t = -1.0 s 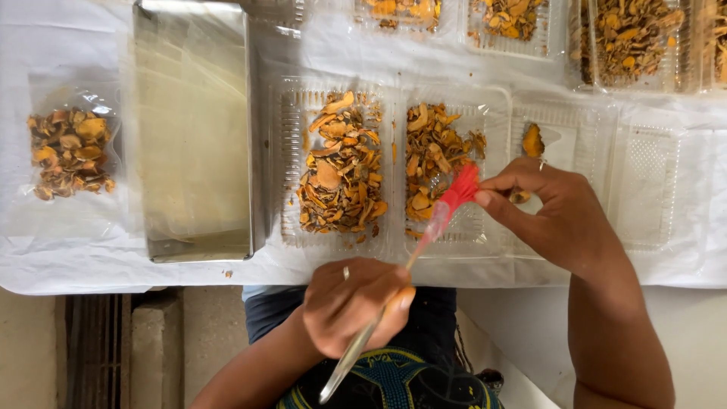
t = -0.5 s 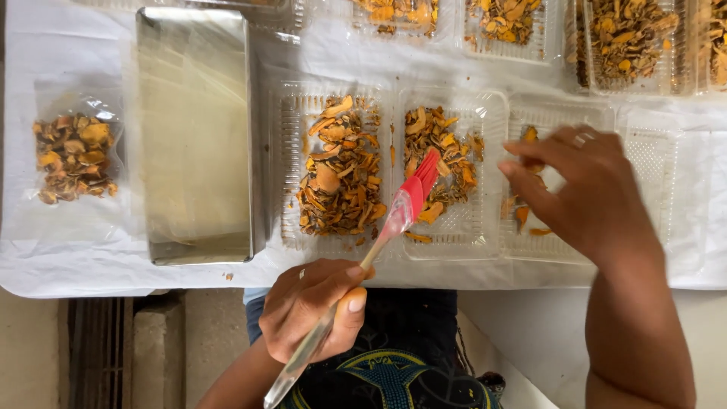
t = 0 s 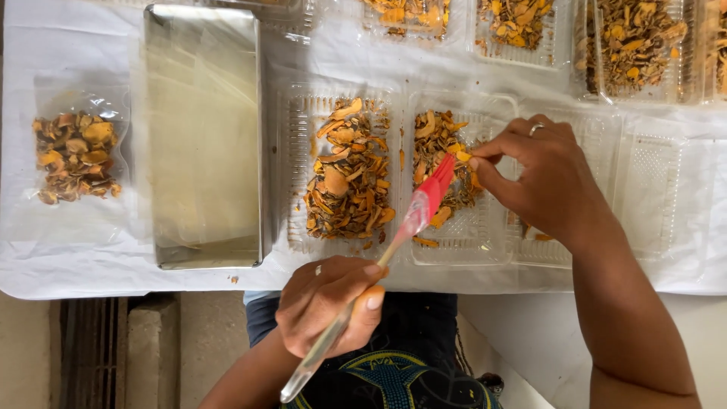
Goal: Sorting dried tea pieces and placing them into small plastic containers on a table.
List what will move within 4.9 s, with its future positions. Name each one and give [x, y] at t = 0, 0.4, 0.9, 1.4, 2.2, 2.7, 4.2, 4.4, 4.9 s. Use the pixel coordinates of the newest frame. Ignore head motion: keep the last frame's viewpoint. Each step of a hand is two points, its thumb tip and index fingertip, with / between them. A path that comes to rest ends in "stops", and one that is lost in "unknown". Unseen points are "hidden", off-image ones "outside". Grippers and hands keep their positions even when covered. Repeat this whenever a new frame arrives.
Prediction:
red silicone brush with clear handle: [379, 265] [399, 258] [365, 281] [392, 269] [374, 284] [345, 284] [363, 288] [399, 288] [387, 277]
small yellow dried tea piece: [459, 152] [478, 176] hidden hidden hidden hidden hidden hidden hidden
pale orange dried tea slice: hidden hidden hidden hidden hidden hidden [444, 221] [470, 213] hidden
left hand: [379, 293]/[375, 275] [401, 287]/[396, 272] [361, 312]/[356, 292] [393, 297]/[386, 283] [368, 316]/[363, 295] [328, 317]/[327, 296] [343, 321]/[350, 302] [392, 319]/[390, 305] [385, 302]/[380, 287]
right hand: [476, 166]/[474, 161] [492, 188]/[493, 187] [496, 170]/[494, 156] [476, 164]/[475, 152] [525, 181]/[519, 160] [443, 149]/[433, 140] [457, 232]/[454, 228] [471, 216]/[469, 211] [475, 242]/[487, 224]

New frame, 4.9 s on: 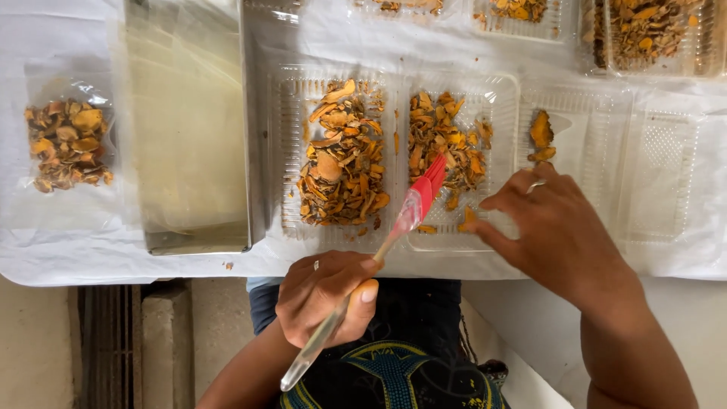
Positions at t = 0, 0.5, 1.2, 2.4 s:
red silicone brush with clear handle: [375, 261] [372, 270] [360, 279] [363, 268]
narrow orange dried tea piece: [468, 220] [468, 221] [469, 222] [551, 156]
left hand: [372, 286]/[367, 272] [367, 294]/[364, 279] [346, 320]/[348, 293] [351, 301]/[350, 282]
right hand: [473, 227]/[485, 208] [464, 221]/[478, 220] [471, 226]/[481, 213] [545, 182]/[571, 168]

